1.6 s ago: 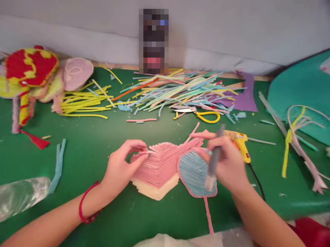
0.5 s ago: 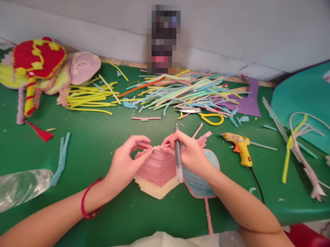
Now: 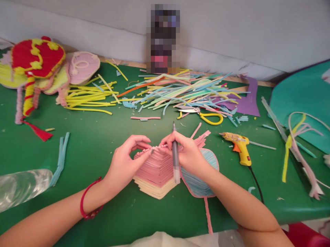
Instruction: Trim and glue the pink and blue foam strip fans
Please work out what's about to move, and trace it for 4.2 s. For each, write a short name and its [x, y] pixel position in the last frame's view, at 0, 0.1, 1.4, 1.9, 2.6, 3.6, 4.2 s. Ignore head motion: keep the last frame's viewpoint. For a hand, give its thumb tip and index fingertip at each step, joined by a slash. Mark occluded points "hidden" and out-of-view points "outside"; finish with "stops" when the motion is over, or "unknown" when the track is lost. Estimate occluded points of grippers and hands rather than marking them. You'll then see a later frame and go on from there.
left hand: [149, 150]/[148, 143] [149, 150]/[148, 142] [152, 149]/[148, 139] [150, 147]/[148, 138] [149, 148]/[146, 137] [148, 149]/[145, 133] [148, 146]/[145, 132]

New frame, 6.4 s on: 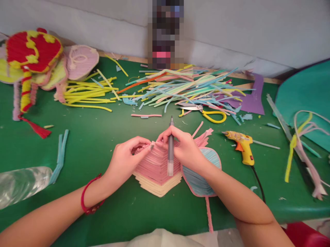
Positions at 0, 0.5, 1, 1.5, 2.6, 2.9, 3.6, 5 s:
grey pen with clear cap: [171, 147] [171, 147] [172, 148] [173, 146] [226, 166] [231, 168] [223, 167] [243, 174]
blue fan with pink rim and handle: [202, 173] [202, 173] [202, 173] [202, 173] [202, 173] [204, 173] [199, 172] [204, 167]
left hand: [151, 146]/[151, 147] [151, 147]/[151, 148] [151, 146]/[151, 147] [152, 145]/[151, 145] [155, 165]/[158, 147] [156, 164]/[159, 146] [164, 179]/[163, 158] [146, 139]/[148, 138]
right hand: [157, 143]/[166, 144] [158, 143]/[166, 145] [158, 144]/[166, 145] [159, 142]/[168, 141] [211, 158]/[218, 158] [215, 159]/[223, 160] [212, 162]/[222, 160] [229, 160]/[238, 162]

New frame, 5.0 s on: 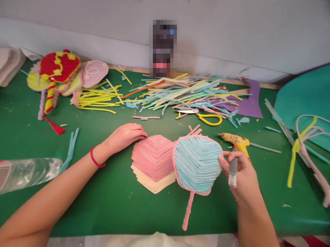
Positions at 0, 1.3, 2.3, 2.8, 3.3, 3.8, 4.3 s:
grey pen with clear cap: [233, 171] [282, 176] [277, 172] [230, 173] [187, 158] [183, 152] [184, 150]
blue fan with pink rim and handle: [197, 165] [245, 159] [242, 158] [194, 166] [162, 155] stops
left hand: [144, 137]/[147, 137] [170, 167]/[175, 151] [193, 159]/[197, 141] [166, 158]/[172, 144] [144, 145]/[145, 137] stops
right hand: [219, 157]/[229, 161] [264, 162]/[277, 167] [261, 160]/[270, 164] [218, 159]/[227, 163] [181, 146]/[188, 149] [177, 147]/[181, 149] [178, 146]/[181, 146]

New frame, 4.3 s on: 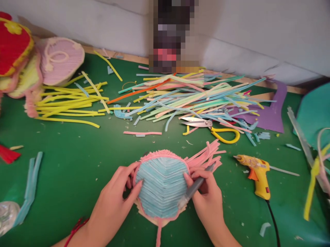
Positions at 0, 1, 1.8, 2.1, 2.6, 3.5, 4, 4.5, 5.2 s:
grey pen with clear cap: [195, 187] [193, 184] [192, 182] [191, 183] [190, 182] [194, 182] [202, 190] [205, 187] [214, 192]
blue fan with pink rim and handle: [162, 187] [161, 185] [161, 183] [161, 185] [161, 185] [160, 182] [162, 181] [164, 178] [158, 185]
left hand: [139, 180]/[140, 165] [139, 179]/[139, 166] [138, 179]/[138, 167] [136, 178]/[135, 165] [134, 180]/[137, 167] [172, 198]/[180, 173] [172, 198]/[178, 176] [174, 196]/[181, 173] [173, 205]/[180, 178]
right hand: [186, 177]/[190, 178] [185, 175]/[188, 175] [186, 173]/[188, 172] [185, 173]/[187, 172] [184, 172]/[185, 170] [188, 172]/[188, 171] [195, 181]/[194, 174] [197, 179]/[194, 173] [202, 190]/[198, 175]

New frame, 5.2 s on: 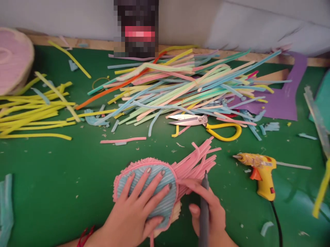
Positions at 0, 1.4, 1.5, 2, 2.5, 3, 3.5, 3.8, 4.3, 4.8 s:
grey pen with clear cap: [204, 211] [177, 198] [177, 199] [192, 210] [193, 210] [192, 208] [193, 209] [191, 211] [191, 212] [189, 215]
blue fan with pink rim and handle: [146, 196] [144, 201] [144, 202] [145, 203] [148, 199] [147, 199] stops
left hand: [163, 215]/[170, 187] [104, 190]/[110, 191] [109, 192]/[115, 190] [114, 192]/[116, 192] [117, 190]/[117, 188] [114, 192]/[115, 191] [115, 192]/[115, 192] [114, 192]/[116, 190] stops
right hand: [190, 208]/[186, 188] [167, 180]/[162, 173] [167, 180]/[162, 173] [176, 185]/[176, 180] [177, 190]/[177, 184] [174, 191]/[177, 184] [175, 193]/[178, 186] [173, 193]/[176, 186] [174, 194]/[176, 188] [176, 194]/[175, 188]

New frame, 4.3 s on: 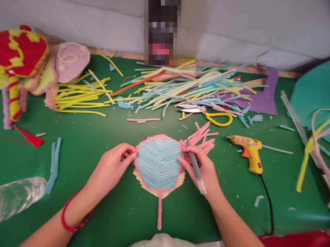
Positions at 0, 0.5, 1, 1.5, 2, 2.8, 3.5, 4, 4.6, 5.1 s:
grey pen with clear cap: [195, 167] [194, 169] [197, 167] [194, 166] [199, 163] [162, 123] [159, 127] [164, 126] [169, 127] [178, 127]
left hand: [136, 153]/[136, 156] [137, 154]/[136, 155] [137, 155]/[134, 155] [164, 189]/[169, 174] [169, 179]/[169, 156] [169, 177]/[173, 159] stops
right hand: [181, 157]/[183, 151] [184, 156]/[183, 152] [186, 154]/[185, 150] [183, 156]/[182, 151] [185, 152]/[187, 144] [150, 127]/[151, 130] [149, 131]/[149, 135] [152, 131]/[151, 135] [158, 130]/[157, 134] [165, 129]/[163, 133]

